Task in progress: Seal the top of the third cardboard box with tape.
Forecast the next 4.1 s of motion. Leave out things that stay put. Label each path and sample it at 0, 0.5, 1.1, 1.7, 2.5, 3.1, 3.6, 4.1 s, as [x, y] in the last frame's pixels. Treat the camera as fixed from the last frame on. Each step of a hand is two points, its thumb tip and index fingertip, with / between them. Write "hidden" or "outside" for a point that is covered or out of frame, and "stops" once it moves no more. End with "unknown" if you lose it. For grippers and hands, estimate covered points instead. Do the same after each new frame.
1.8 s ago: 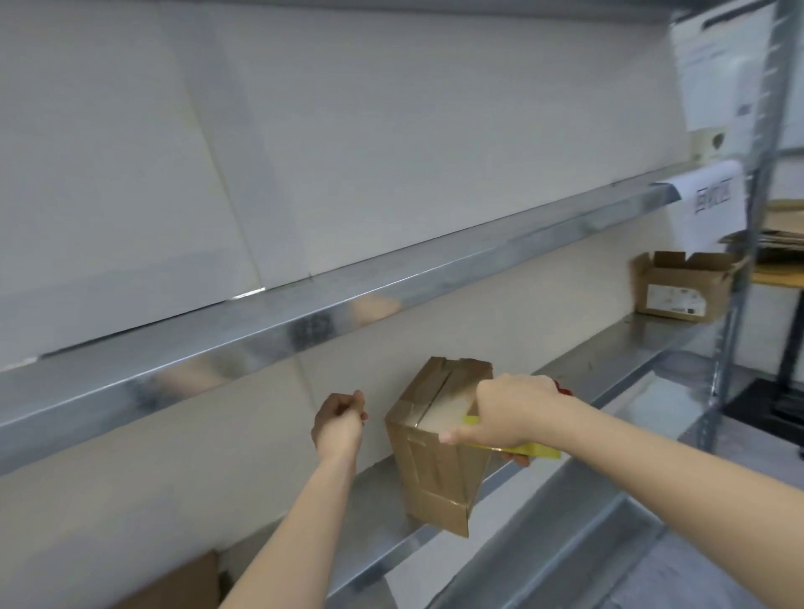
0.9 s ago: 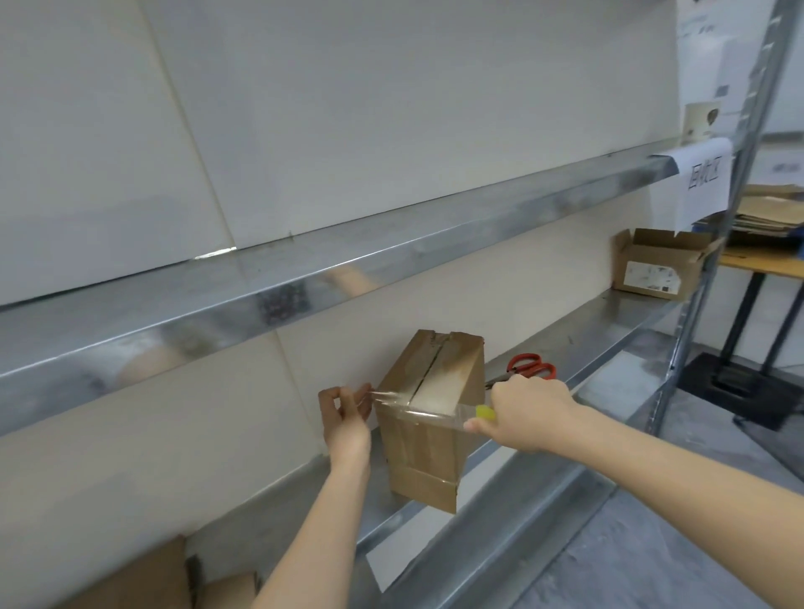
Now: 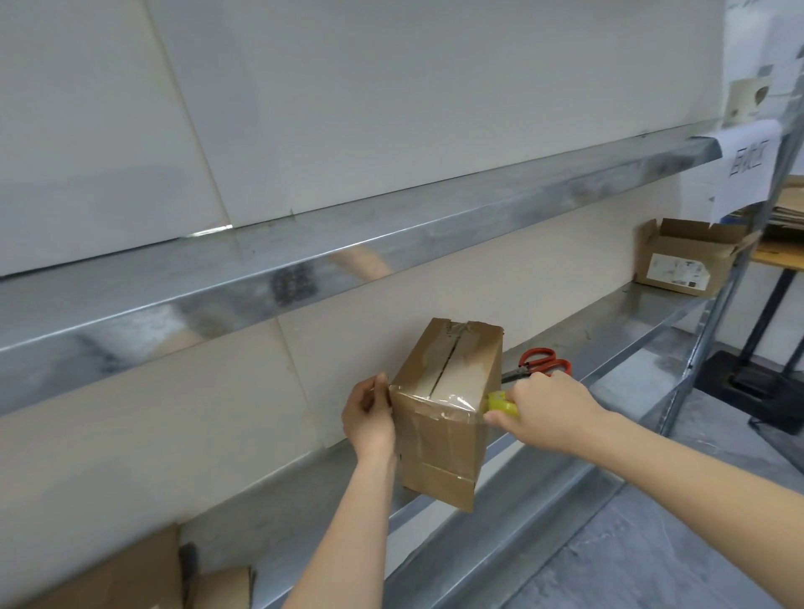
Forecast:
small brown cardboard box: [446, 411] [446, 411] [449, 403] [453, 398] [449, 392] [452, 385] stops
yellow tape roll: [501, 404] [494, 398] [501, 395] [506, 389] [503, 382] stops
left hand: [380, 378]/[388, 378] [359, 395]/[367, 395] [400, 386]/[400, 378] [404, 378]/[408, 362] [400, 371]/[406, 363] [419, 370]/[421, 370] [407, 376]/[409, 374] [431, 382]/[427, 362]
right hand: [479, 405]/[516, 404] [474, 396]/[516, 407] [479, 397]/[518, 401] [485, 394]/[527, 399] [482, 390]/[525, 393] stops

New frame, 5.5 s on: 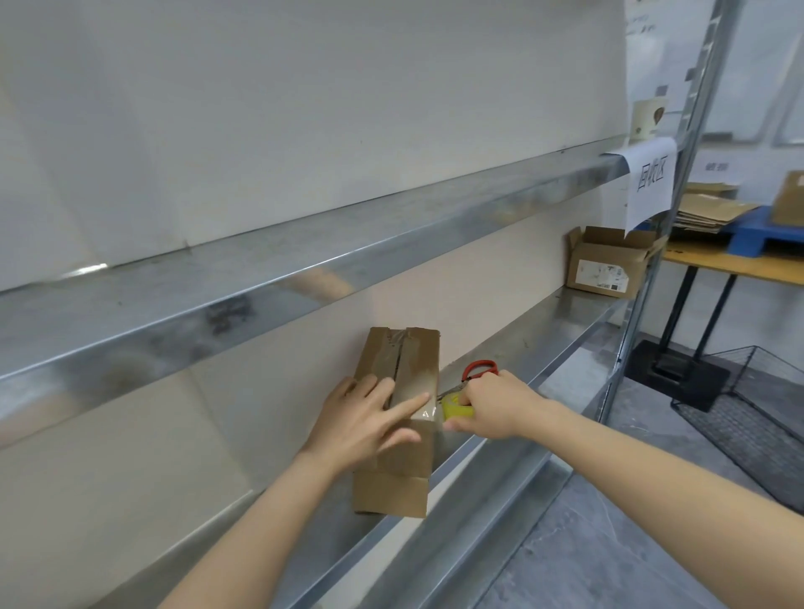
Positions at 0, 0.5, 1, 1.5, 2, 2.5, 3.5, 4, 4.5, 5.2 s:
small brown cardboard box: [398, 417] [397, 424] [394, 424] [393, 419] [394, 417] [390, 399] stops
yellow tape roll: [457, 407] [452, 420] [449, 423] [449, 413] [448, 414] [468, 422] [488, 438] [490, 429] [498, 428] [512, 452]
red-handled scissors: [476, 373] [476, 373] [476, 373] [476, 373] [476, 373] [476, 373] [476, 373] [487, 383] [493, 386] [546, 349]
left hand: [417, 419]/[422, 390] [400, 433]/[434, 403] [408, 427]/[421, 399] [356, 411]/[347, 393] [347, 410]/[356, 411] [409, 466]/[421, 492] [502, 415]/[447, 429] [504, 402]/[451, 428] [513, 405]/[457, 428] [529, 420]/[466, 438]
right hand: [437, 418]/[478, 417] [433, 427]/[472, 426] [430, 433]/[472, 431] [426, 422]/[470, 422] [427, 422]/[468, 422] [425, 418]/[473, 409] [451, 392]/[465, 398] [495, 375]/[483, 374] [492, 382]/[504, 379] [545, 360]/[553, 338]

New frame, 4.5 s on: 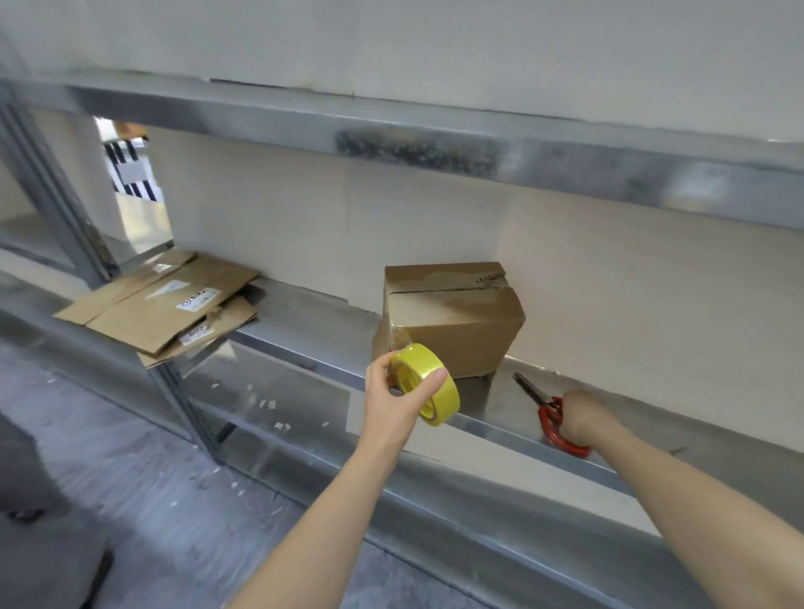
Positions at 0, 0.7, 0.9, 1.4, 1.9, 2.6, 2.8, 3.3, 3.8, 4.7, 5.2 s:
small brown cardboard box: [450, 320] [450, 320] [450, 320] [450, 320] [450, 320] [450, 320] [450, 320] [450, 320] [450, 320] [450, 320] [453, 336]
yellow tape roll: [425, 383] [407, 402] [412, 399] [428, 403] [429, 405] [385, 395] [375, 378] [361, 329] [368, 306] [367, 283] [359, 286]
red-handled scissors: [554, 419] [518, 370] [472, 365] [434, 365] [441, 365] [470, 345] [479, 358] [593, 404] [639, 426] [606, 414] [606, 414]
left hand: [444, 376]/[408, 353] [436, 397]/[398, 360] [442, 393]/[403, 358] [455, 387]/[406, 357] [453, 385]/[408, 364] [413, 374]/[366, 354] [399, 352]/[354, 342] [377, 306]/[335, 297] [387, 278]/[335, 271] [387, 255]/[337, 250] [380, 263]/[334, 251]
right hand: [553, 413]/[567, 423] [492, 364]/[532, 360] [444, 363]/[492, 346] [416, 360]/[453, 366] [429, 367]/[451, 340] [453, 344]/[480, 333] [456, 357]/[482, 343] [571, 406]/[591, 390] [619, 420]/[626, 425] [497, 295]/[500, 295] [408, 324]/[398, 312]

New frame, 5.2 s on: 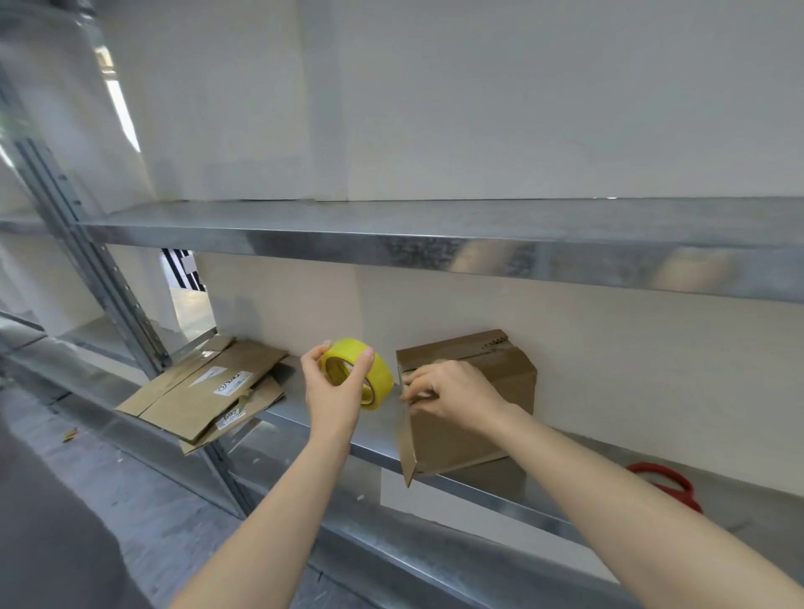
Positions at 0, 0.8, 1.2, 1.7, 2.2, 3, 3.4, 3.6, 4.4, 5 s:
small brown cardboard box: [466, 407] [472, 415] [476, 412] [490, 415] [490, 413] [483, 425] stops
yellow tape roll: [357, 373] [330, 372] [335, 368] [339, 370] [362, 358] [410, 355] [485, 361] [533, 366] [630, 437] [603, 483]
left hand: [373, 351]/[334, 342] [345, 351]/[312, 343] [350, 346]/[317, 340] [354, 348]/[320, 342] [375, 338]/[341, 328] [425, 336]/[391, 316] [513, 342]/[469, 321] [518, 318]/[508, 330] [520, 285]/[521, 306] [535, 310]/[522, 326]
right hand: [408, 405]/[399, 392] [386, 378]/[394, 372] [384, 388]/[405, 377] [419, 356]/[405, 358] [443, 354]/[478, 332] [544, 359]/[531, 332] [491, 351]/[492, 370] [536, 385]/[529, 381] [579, 363]/[654, 394] [565, 400]/[580, 428]

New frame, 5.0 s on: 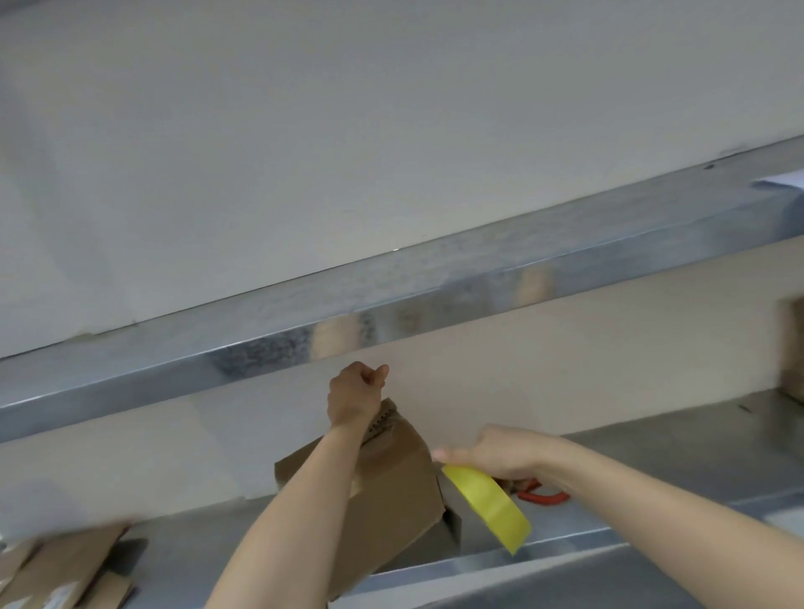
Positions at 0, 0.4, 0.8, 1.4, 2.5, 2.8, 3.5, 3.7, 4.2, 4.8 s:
small brown cardboard box: [381, 496] [381, 496] [381, 496] [379, 494] [357, 539] [354, 541] [338, 542] [333, 542] [328, 554] [323, 561]
yellow tape roll: [487, 507] [474, 513] [473, 506] [472, 516] [451, 551] [449, 556] [445, 559] [440, 554] [444, 549] [450, 550]
left hand: [381, 363]/[376, 382] [379, 372]/[374, 389] [375, 371]/[375, 389] [389, 395]/[380, 405] [380, 432]/[379, 446] [377, 425]/[369, 452] [380, 447]/[383, 458] [378, 439]/[378, 455] [398, 464]/[398, 467] [401, 462]/[400, 475]
right hand: [428, 445]/[455, 460] [425, 450]/[467, 477] [426, 446]/[469, 469] [427, 454]/[454, 474] [412, 488]/[449, 509] [409, 487]/[436, 526] [405, 490]/[436, 528] [399, 485]/[428, 523] [399, 486]/[432, 526] [408, 486]/[435, 525]

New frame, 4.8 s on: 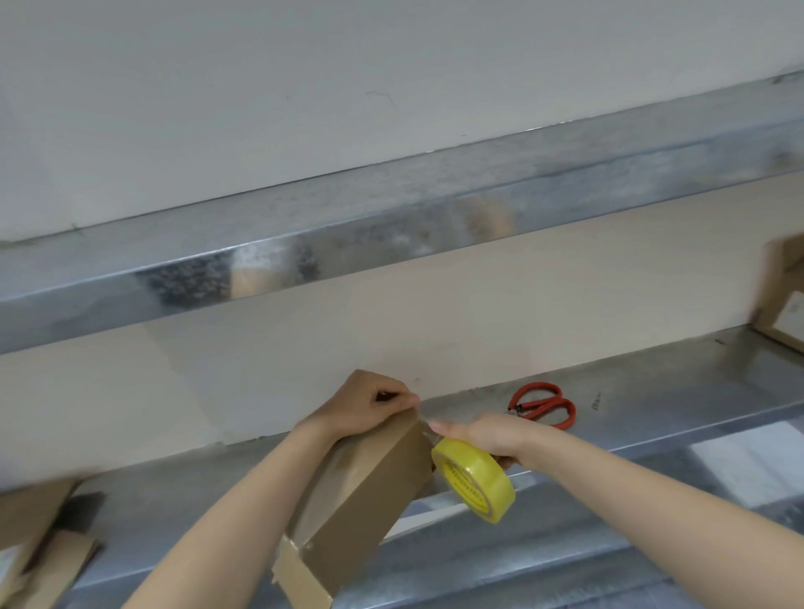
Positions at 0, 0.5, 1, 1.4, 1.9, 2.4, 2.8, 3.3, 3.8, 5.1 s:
small brown cardboard box: [356, 499] [354, 507] [359, 476] [359, 476] [359, 476] [359, 476] [359, 476] [359, 476] [359, 476] [295, 489]
yellow tape roll: [474, 478] [451, 495] [459, 465] [461, 437] [454, 466] [446, 472] [441, 477] [438, 479] [435, 486] [364, 525]
red-handled scissors: [539, 407] [539, 407] [539, 407] [539, 407] [539, 409] [540, 412] [535, 399] [485, 414] [475, 408] hidden
left hand: [418, 396]/[419, 409] [425, 404]/[412, 411] [360, 361]/[361, 354] [429, 453]/[416, 480] [484, 443]/[415, 423] [477, 453]/[418, 433] [476, 457]/[414, 436] [478, 462]/[417, 441] [473, 470]/[416, 448] [405, 509]/[347, 477]
right hand: [428, 419]/[453, 456] [419, 421]/[452, 463] [424, 434]/[430, 447] [423, 421]/[428, 433] [414, 444]/[428, 457] [532, 404]/[522, 400] [530, 401]/[528, 385] [459, 442]/[497, 410] [434, 441]/[481, 406] [336, 426]/[328, 401]

